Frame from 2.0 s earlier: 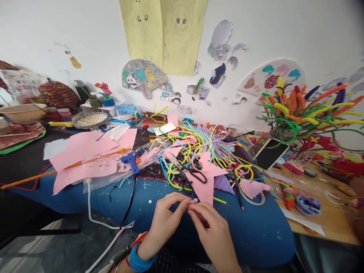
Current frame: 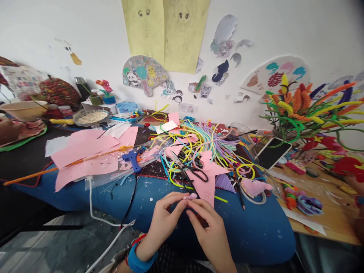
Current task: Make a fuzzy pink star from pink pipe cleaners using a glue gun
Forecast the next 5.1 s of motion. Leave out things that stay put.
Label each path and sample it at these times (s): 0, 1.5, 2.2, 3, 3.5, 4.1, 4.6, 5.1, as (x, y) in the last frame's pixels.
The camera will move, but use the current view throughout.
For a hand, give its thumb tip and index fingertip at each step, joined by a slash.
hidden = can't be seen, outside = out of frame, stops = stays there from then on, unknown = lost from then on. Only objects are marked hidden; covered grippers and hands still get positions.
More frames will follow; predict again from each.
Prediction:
fuzzy pink pipe cleaner star: (191, 197) (190, 206) (193, 203) (213, 214) (215, 210) (215, 211) (219, 211) (214, 214)
left hand: (188, 200)/(192, 197) (193, 205)/(196, 205) (193, 202)/(194, 204) (214, 206)/(213, 213) (210, 212)/(220, 207) (216, 207)/(216, 212) (214, 209)/(218, 207) (206, 213)/(217, 206)
right hand: (189, 211)/(183, 203) (202, 208)/(197, 213) (200, 202)/(196, 206) (218, 211)/(214, 217) (219, 211)/(214, 212) (220, 210)/(216, 212) (222, 208)/(217, 213) (219, 211)/(213, 212)

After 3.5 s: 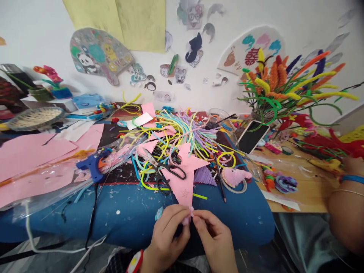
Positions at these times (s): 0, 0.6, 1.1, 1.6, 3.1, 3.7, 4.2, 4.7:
fuzzy pink pipe cleaner star: (188, 216) (187, 219) (193, 217) (186, 223) (187, 221) (183, 239) (182, 218) (179, 246)
left hand: (183, 219)/(192, 214) (188, 214)/(190, 219) (187, 215)/(192, 212) (179, 221)/(189, 213) (192, 225)/(192, 220) (189, 223)/(184, 215) (183, 216)/(186, 224) (188, 242)/(186, 253)
right hand: (193, 217)/(188, 217) (193, 216)/(189, 219) (196, 213)/(192, 217) (192, 218)/(187, 219) (193, 218)/(190, 222) (188, 234)/(188, 231) (189, 219)/(185, 219) (182, 244)/(179, 242)

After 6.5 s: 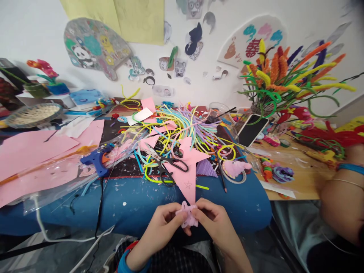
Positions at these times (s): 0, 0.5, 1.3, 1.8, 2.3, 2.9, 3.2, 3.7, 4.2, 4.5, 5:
fuzzy pink pipe cleaner star: (188, 215) (189, 218) (188, 218) (187, 216) (185, 224) (169, 210) (162, 212) (151, 205) (141, 214) (133, 220) (94, 237)
left hand: (190, 212)/(191, 223) (191, 214)/(189, 226) (189, 214)/(188, 228) (188, 213)/(188, 228) (185, 216)/(185, 225) (166, 205)/(166, 209) (159, 207)/(161, 215) (149, 211)/(151, 207) (139, 221)/(140, 219) (126, 234)/(132, 227) (84, 251)/(82, 248)
right hand: (191, 208)/(190, 217) (191, 211)/(193, 219) (189, 215)/(191, 223) (191, 213)/(191, 219) (187, 215)/(186, 222) (171, 212)/(164, 211) (168, 209)/(164, 201) (157, 211)/(150, 209) (150, 219)/(142, 223) (144, 228)/(136, 232) (95, 182)/(108, 170)

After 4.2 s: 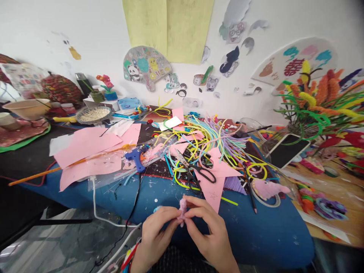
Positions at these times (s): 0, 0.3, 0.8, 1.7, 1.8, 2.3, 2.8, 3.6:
fuzzy pink pipe cleaner star: (182, 211) (177, 214) (150, 219) (148, 223) (148, 223) (145, 215) (147, 202) (151, 213)
blue glue gun: (135, 157) (135, 157) (135, 157) (134, 154) (136, 153) (150, 146) (198, 205) (189, 220)
left hand: (179, 217)/(182, 215) (173, 224)/(178, 220) (142, 229)/(144, 225) (138, 234)/(143, 230) (138, 233)/(143, 231) (136, 223)/(138, 221) (136, 212)/(140, 208) (139, 224)/(144, 219)
right hand: (189, 218)/(184, 219) (184, 224)/(180, 225) (142, 175)/(149, 166) (138, 166)/(144, 160) (140, 165)/(145, 158) (148, 154)/(147, 151) (210, 213)/(183, 214) (195, 229)/(179, 241)

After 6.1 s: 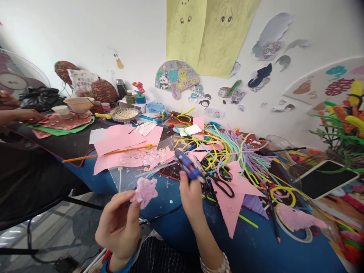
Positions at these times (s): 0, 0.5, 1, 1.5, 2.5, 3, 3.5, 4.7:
fuzzy pink pipe cleaner star: (145, 192) (168, 198) (195, 223) (198, 228) (206, 219) (203, 223) (202, 225) (207, 216)
left hand: (136, 197)/(130, 195) (159, 196)/(160, 192) (188, 236)/(191, 224) (190, 234)/(195, 227) (196, 222)/(199, 210) (195, 223)/(201, 220) (195, 221)/(200, 224) (206, 218)/(205, 210)

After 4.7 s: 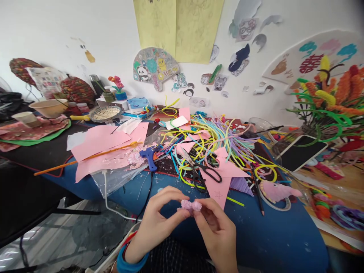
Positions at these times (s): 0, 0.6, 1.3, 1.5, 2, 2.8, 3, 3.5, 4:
fuzzy pink pipe cleaner star: (191, 206) (192, 209) (199, 206) (196, 204) (200, 207) (197, 213) (199, 219) (201, 218) (198, 215)
left hand: (189, 209)/(188, 201) (194, 206)/(190, 212) (176, 190)/(176, 210) (198, 205)/(194, 208) (202, 210)/(197, 212) (202, 216)/(197, 220) (202, 222)/(200, 225) (191, 216)/(206, 220) (198, 213)/(198, 211)
right hand: (194, 210)/(194, 206) (196, 215)/(194, 212) (202, 206)/(201, 203) (201, 206)/(200, 204) (206, 204)/(200, 207) (203, 211)/(202, 215) (203, 216)/(203, 224) (211, 213)/(201, 209) (203, 211)/(200, 211)

